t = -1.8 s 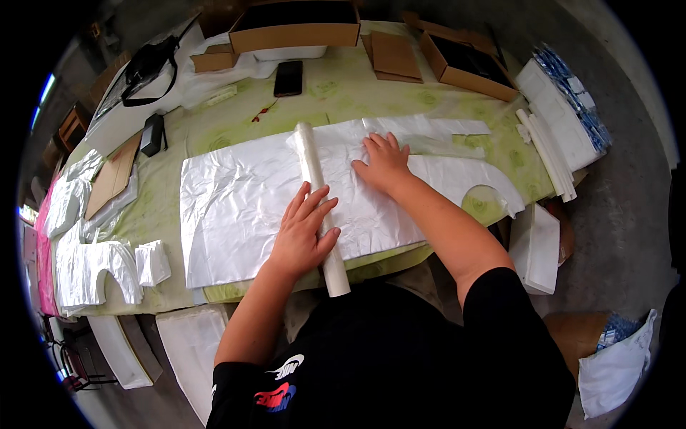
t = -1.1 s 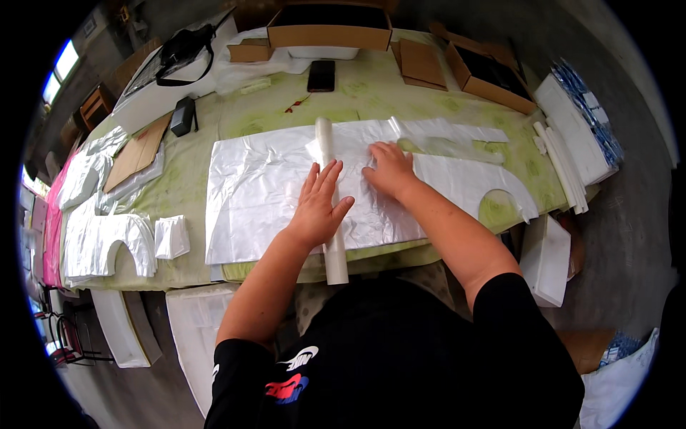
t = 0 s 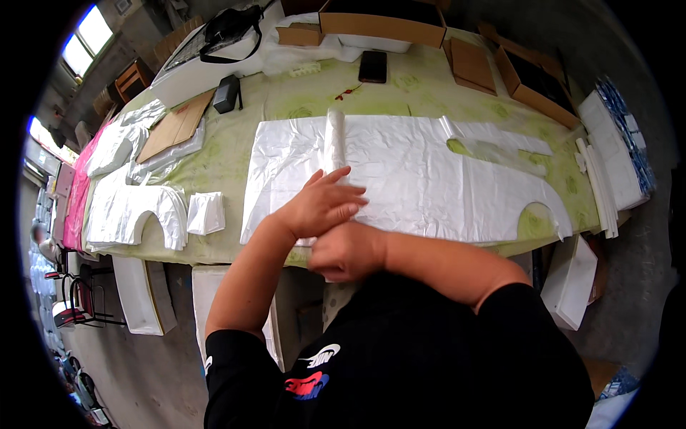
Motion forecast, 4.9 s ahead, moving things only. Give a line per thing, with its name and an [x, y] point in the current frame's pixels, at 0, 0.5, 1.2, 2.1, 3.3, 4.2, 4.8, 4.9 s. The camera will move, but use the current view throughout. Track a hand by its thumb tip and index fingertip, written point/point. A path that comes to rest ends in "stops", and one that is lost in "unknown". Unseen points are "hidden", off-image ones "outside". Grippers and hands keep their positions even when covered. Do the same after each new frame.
white foam tube: [333, 184] [261, 198] [326, 196] [351, 199] [312, 191] [263, 170] [387, 203] [397, 214]
thin translucent plastic sheet: [332, 166] [262, 176] [329, 176] [355, 181] [316, 180] [263, 165] [386, 203] [392, 206]
left hand: [351, 207]/[358, 201] [281, 215]/[261, 181] [339, 213]/[333, 181] [334, 190]/[339, 167] [293, 193]/[304, 172] [269, 174]/[252, 151] [383, 165]/[363, 142] [380, 151]/[369, 131]
right hand: [328, 270]/[323, 268] [380, 278]/[375, 275] [386, 280]/[382, 275] [355, 255]/[348, 239] [406, 278]/[410, 271] [412, 271]/[412, 258] [408, 277]/[403, 226] [422, 277]/[415, 231]

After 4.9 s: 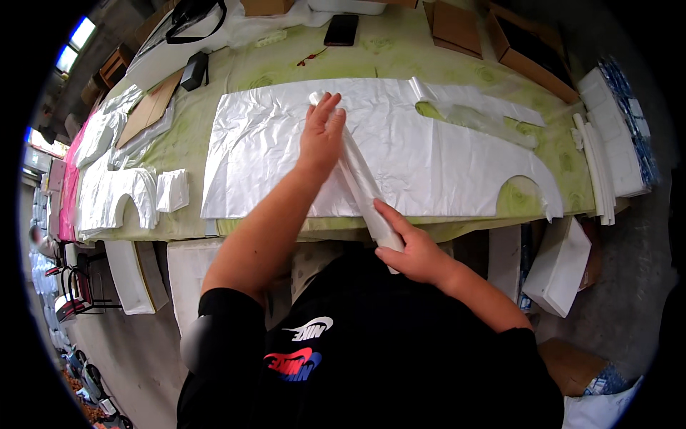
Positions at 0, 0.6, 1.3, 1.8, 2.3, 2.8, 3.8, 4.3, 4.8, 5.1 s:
white foam tube: [357, 182] [382, 186] [382, 186] [403, 202] [438, 257] [472, 229] [441, 133] [468, 125] stops
thin translucent plastic sheet: [353, 174] [373, 173] [374, 173] [381, 174] [384, 172] [391, 158] [396, 173] [406, 179] [406, 176] [404, 163]
left hand: [342, 115]/[332, 95] [336, 107]/[331, 100] [333, 110]/[334, 99] [336, 109]/[331, 99] [344, 101]/[345, 87] [394, 225]/[410, 174] [382, 226]/[411, 211] [377, 248]/[417, 242] [387, 229]/[403, 181] [389, 215]/[394, 185]
right hand: [381, 252]/[376, 201] [419, 261]/[416, 215] [418, 267]/[414, 218] [433, 286]/[443, 227] [474, 347]/[474, 325] [501, 297]/[507, 272] [483, 187]/[488, 157] [416, 224]/[403, 196] [414, 215]/[411, 206] [415, 202]/[413, 188]

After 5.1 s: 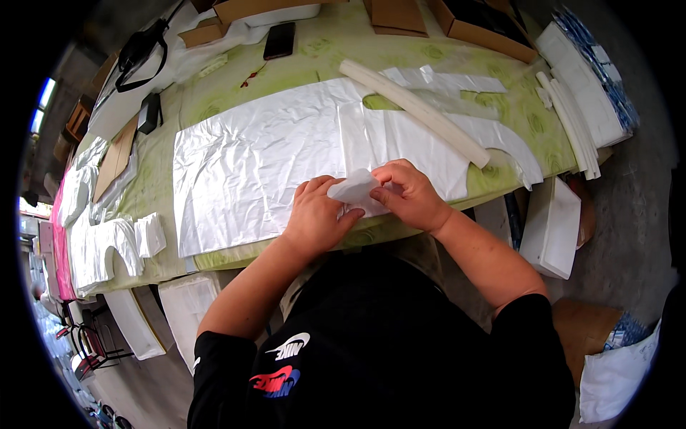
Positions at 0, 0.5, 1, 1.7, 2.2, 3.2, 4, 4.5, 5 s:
thin translucent plastic sheet: [359, 163] [364, 178] [368, 160] [363, 150] [369, 171] [373, 186] [374, 183] [371, 184] [371, 163]
left hand: [355, 219]/[353, 187] [354, 217]/[371, 180] [352, 200]/[351, 155] [363, 194]/[357, 149] [373, 221]/[364, 168] [367, 236]/[376, 191] [368, 231]/[370, 183] [349, 197]/[364, 177] [354, 176]/[348, 173]
right hand: [379, 200]/[372, 186] [387, 219]/[381, 215] [375, 188]/[380, 184] [372, 160]/[379, 160] [381, 199]/[388, 180] [377, 142]/[383, 143] [390, 163]/[380, 154] [395, 206]/[383, 187] [389, 182]/[394, 182]

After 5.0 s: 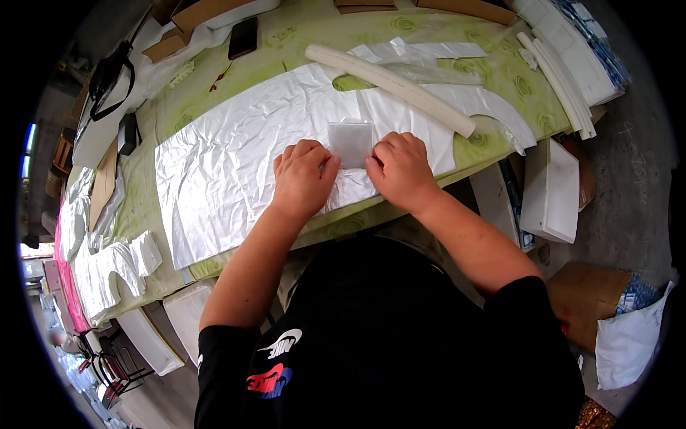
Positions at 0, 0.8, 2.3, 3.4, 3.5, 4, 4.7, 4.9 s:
thin translucent plastic sheet: [350, 146] [357, 139] [171, 268] [147, 276] [149, 277] [164, 272] stops
stack of folded white plastic sheets: [146, 253] [146, 253] [146, 253] [146, 253] [146, 253] [146, 237] [148, 224] [134, 217]
left hand: [334, 162]/[328, 160] [357, 190]/[359, 159] [183, 256]/[182, 250] [139, 242]/[146, 245] [143, 243]/[148, 245] [163, 230]/[155, 232] [165, 226]/[147, 216] [159, 208]/[144, 199]
right hand: [371, 163]/[377, 162] [368, 154]/[373, 125] [326, 225]/[321, 213] [328, 238]/[322, 235] [328, 238]/[323, 234] [326, 237]/[322, 233] [325, 240]/[319, 236] [320, 239]/[310, 230]

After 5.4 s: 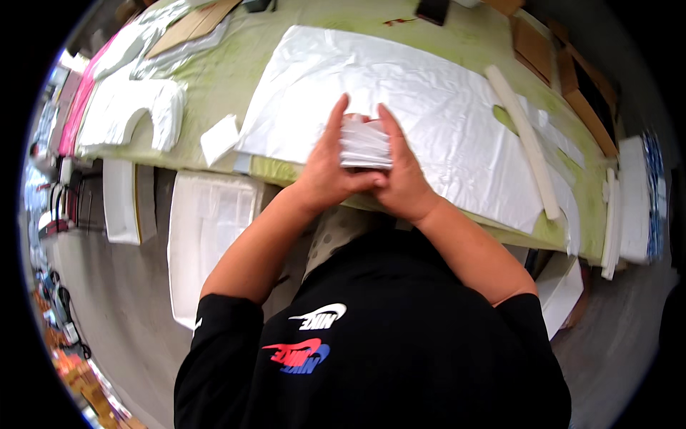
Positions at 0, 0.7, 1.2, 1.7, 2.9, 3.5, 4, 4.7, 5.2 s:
stack of folded white plastic sheets: [364, 145] [254, 190] [209, 234] [210, 236] [221, 245] [221, 245] [219, 237] [211, 233] [211, 242]
left hand: [383, 186]/[341, 98] [238, 189]/[231, 151] [203, 230]/[202, 214] [219, 240]/[196, 223] [217, 250]/[209, 248] [202, 244]/[194, 246] [203, 233]/[193, 240] [215, 227]/[198, 229] [197, 241]/[189, 237]
right hand: [362, 168]/[381, 108] [369, 219]/[372, 151] [374, 233]/[358, 196] [374, 230]/[358, 198] [371, 228]/[358, 200] stops

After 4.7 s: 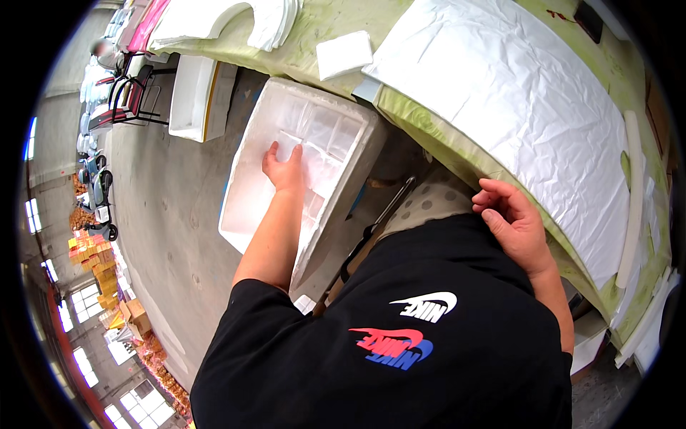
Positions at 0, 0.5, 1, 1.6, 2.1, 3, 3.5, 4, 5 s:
thin translucent plastic sheet: [344, 55] [344, 55] [344, 55] [344, 67] [272, 183] [310, 209] [313, 209] hidden hidden
left hand: [295, 147]/[275, 144] [271, 156]/[262, 150] [304, 61]/[294, 41] [346, 83]/[329, 49] [270, 184]/[276, 170] [314, 208]/[304, 194] [323, 211]/[322, 202] [297, 165]/[303, 165] [464, 245]/[477, 226]
right hand: [484, 214]/[481, 183] [484, 216]/[482, 183] [482, 212]/[478, 182] [486, 214]/[483, 184] [484, 213]/[479, 182] [481, 214]/[476, 185] [482, 215]/[477, 185] [479, 230]/[474, 202] [510, 250]/[515, 228]

